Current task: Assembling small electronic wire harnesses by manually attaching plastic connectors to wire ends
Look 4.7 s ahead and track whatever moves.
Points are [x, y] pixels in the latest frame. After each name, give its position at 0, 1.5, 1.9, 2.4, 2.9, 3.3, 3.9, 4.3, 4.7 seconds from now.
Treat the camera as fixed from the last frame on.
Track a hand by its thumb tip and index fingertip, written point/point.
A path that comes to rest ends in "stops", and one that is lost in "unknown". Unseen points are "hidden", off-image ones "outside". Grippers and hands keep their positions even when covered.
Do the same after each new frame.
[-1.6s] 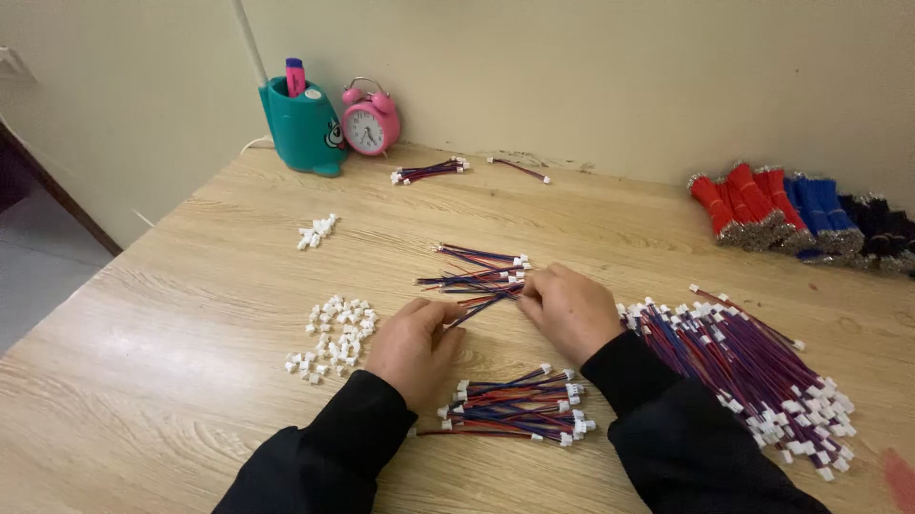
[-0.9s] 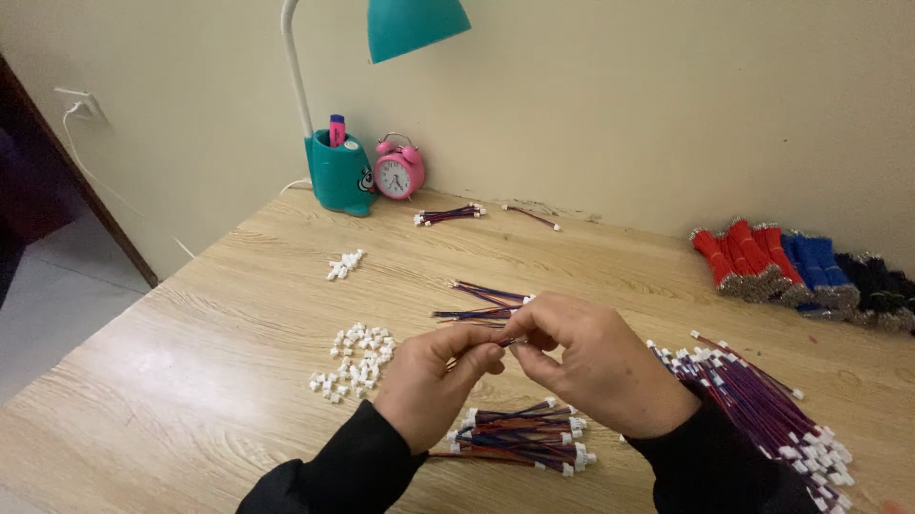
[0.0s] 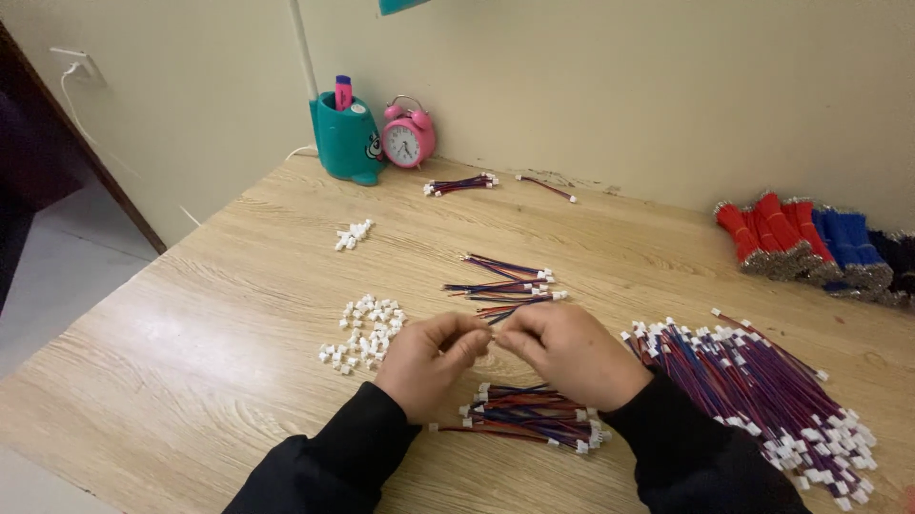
red and blue wire harness: [492, 331] [486, 337] [490, 339] [490, 341] [490, 341] [488, 343] [487, 354] stops
small white plastic connector: hidden hidden hidden hidden hidden hidden hidden [340, 348] [393, 321]
left hand: [484, 338]/[491, 337] [474, 331]/[477, 337] [470, 325]/[476, 324] [473, 329]/[477, 330] [466, 323]/[475, 325] [474, 327]/[475, 327] [316, 357]/[318, 344] [326, 351]/[332, 349] [384, 320]/[396, 312]
right hand: [496, 338]/[503, 345] [499, 340]/[501, 352] [503, 332]/[503, 338] [501, 335]/[503, 344] [503, 336]/[504, 342] [497, 336]/[495, 340] [496, 347]/[504, 367] stops

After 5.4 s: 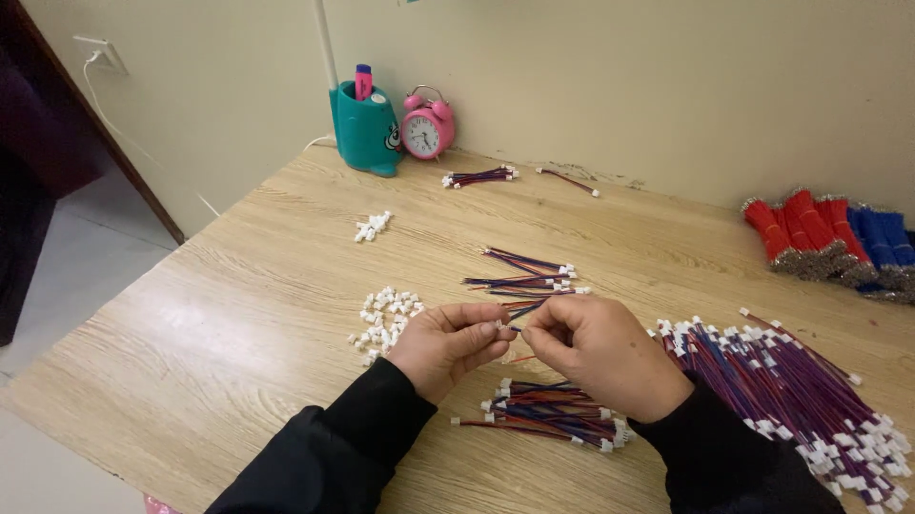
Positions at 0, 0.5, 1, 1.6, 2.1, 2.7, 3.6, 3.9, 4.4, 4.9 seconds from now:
red and blue wire harness: [520, 337] [521, 337] [521, 338] [518, 342] [518, 345] [510, 333] [512, 332] [510, 331] [541, 344] hidden
left hand: [496, 329]/[501, 312] [499, 335]/[505, 320] [500, 336]/[506, 321] [498, 341]/[505, 327] [500, 339]/[505, 327] [492, 329]/[499, 320] [491, 330]/[499, 321] [492, 329]/[499, 320] [479, 342]/[480, 333] [495, 352]/[502, 347]
right hand: [526, 336]/[532, 342] [527, 336]/[531, 341] [527, 338]/[534, 345] [522, 339]/[529, 347] [522, 337]/[523, 343] [518, 346]/[526, 350] [525, 335]/[540, 343] [520, 334]/[530, 343] [588, 278]/[577, 274] [573, 296]/[568, 282]

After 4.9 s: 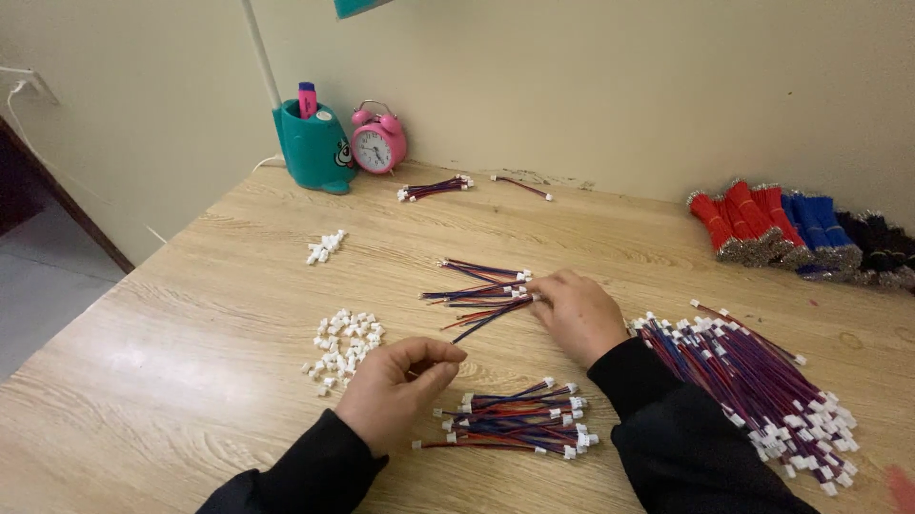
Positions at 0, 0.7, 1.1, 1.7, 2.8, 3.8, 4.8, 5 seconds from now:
red and blue wire harness: [493, 298] [481, 290] [489, 329] [464, 342] [459, 337] [460, 345] stops
left hand: [454, 368]/[461, 362] [476, 337]/[465, 302] [476, 342]/[482, 339] [453, 345]/[454, 354] [443, 341]/[446, 340] [443, 339]/[453, 349] [435, 335]/[447, 346] [444, 343]/[447, 349]
right hand: [532, 303]/[526, 289] [516, 305]/[505, 297] [503, 336]/[492, 331] [463, 345]/[472, 327] [477, 327]/[469, 334] [467, 341]/[474, 360] [469, 345]/[478, 361] [466, 350]/[473, 364]

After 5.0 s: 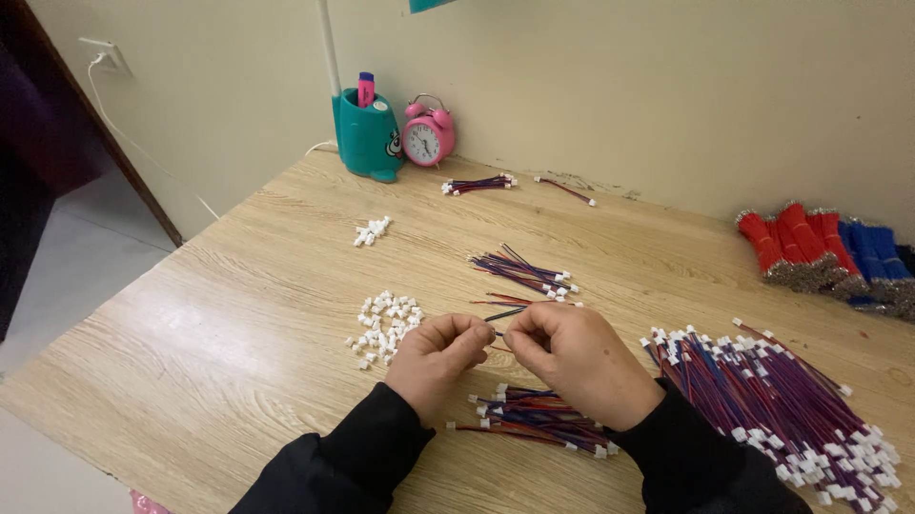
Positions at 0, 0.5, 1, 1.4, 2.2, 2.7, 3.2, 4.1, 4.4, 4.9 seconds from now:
small white plastic connector: hidden hidden hidden hidden hidden [482, 326] [483, 335] [490, 341] [491, 344] [479, 331]
left hand: [486, 330]/[488, 336] [485, 329]/[491, 336] [487, 332]/[489, 339] [441, 320]/[444, 314] [342, 333]/[343, 332] [478, 327]/[481, 316] [477, 335]/[480, 325] [481, 342]/[486, 331] [483, 344]/[486, 333] [474, 330]/[479, 320]
right hand: [510, 337]/[515, 352] [510, 336]/[516, 353] [511, 339]/[520, 355] [512, 341]/[519, 361] [506, 345]/[511, 357] [511, 340]/[522, 360] [507, 343]/[511, 353] [510, 343]/[517, 351] [506, 344]/[512, 351] [498, 345]/[492, 345]

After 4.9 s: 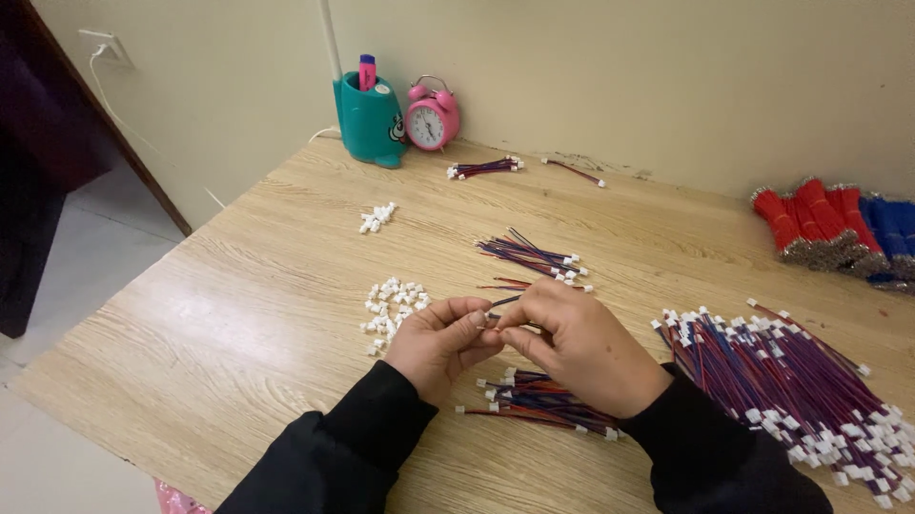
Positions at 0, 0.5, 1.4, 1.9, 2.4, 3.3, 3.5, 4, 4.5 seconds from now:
red and blue wire harness: [497, 321] [504, 320] [504, 322] [502, 325] [543, 343] [533, 361] stops
small white plastic connector: [486, 316] [487, 318] [489, 320] [491, 322] [493, 329] [492, 364] stops
red and blue wire harness: hidden hidden hidden hidden [523, 286] [536, 281] [541, 283] [565, 305] [532, 299]
left hand: [481, 315]/[486, 305] [482, 318]/[485, 309] [481, 320]/[486, 312] [483, 321]/[488, 312] [492, 330]/[491, 320] [493, 334]/[498, 329] [493, 325]/[497, 313] [556, 311]/[561, 311] [483, 312]/[489, 315]
right hand: [505, 329]/[499, 329] [514, 327]/[527, 330] [519, 325]/[534, 333] [515, 327]/[529, 336] [561, 289]/[560, 288] [589, 297]/[584, 299] [601, 280]/[584, 287] [583, 300]/[565, 307] [600, 283]/[590, 275]

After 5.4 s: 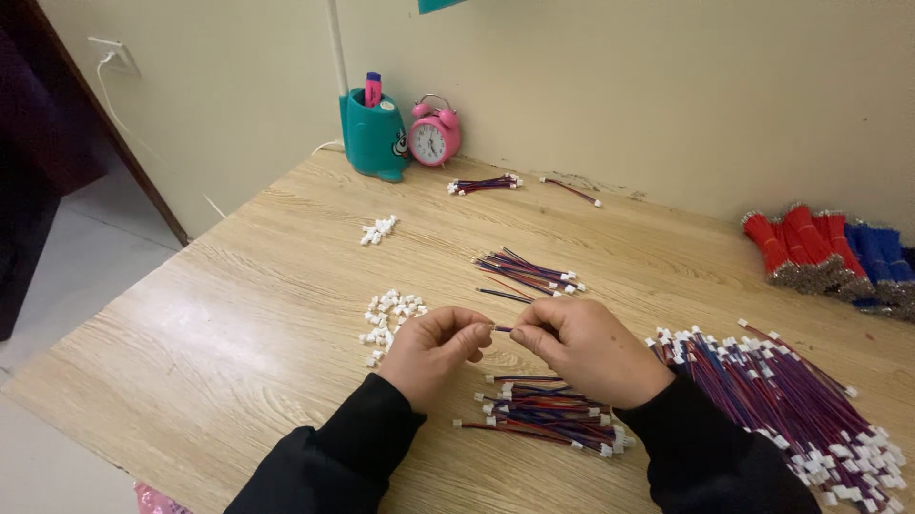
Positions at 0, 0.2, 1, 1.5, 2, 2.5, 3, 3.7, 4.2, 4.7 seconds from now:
red and blue wire harness: [503, 328] [503, 331] [500, 338] [497, 352] [495, 356] [494, 357] [500, 347] [501, 347] [498, 349] [482, 346]
small white plastic connector: hidden hidden hidden hidden hidden [380, 350] [461, 323] [470, 335] [463, 339] [476, 348]
left hand: [487, 327]/[489, 323] [490, 331]/[489, 331] [487, 331]/[492, 333] [353, 346]/[351, 337] [382, 356]/[382, 346] [378, 359]/[380, 341] [455, 325]/[462, 307] [471, 346]/[469, 322] [471, 348]/[463, 313] [490, 362]/[480, 326]
right hand: [517, 329]/[516, 339] [515, 330]/[519, 341] [507, 331]/[509, 343] [508, 348]/[510, 356] [501, 354]/[507, 363] [503, 352]/[506, 363] [508, 342]/[510, 355] [508, 343]/[510, 355] [505, 344]/[508, 358] [488, 345]/[487, 354]

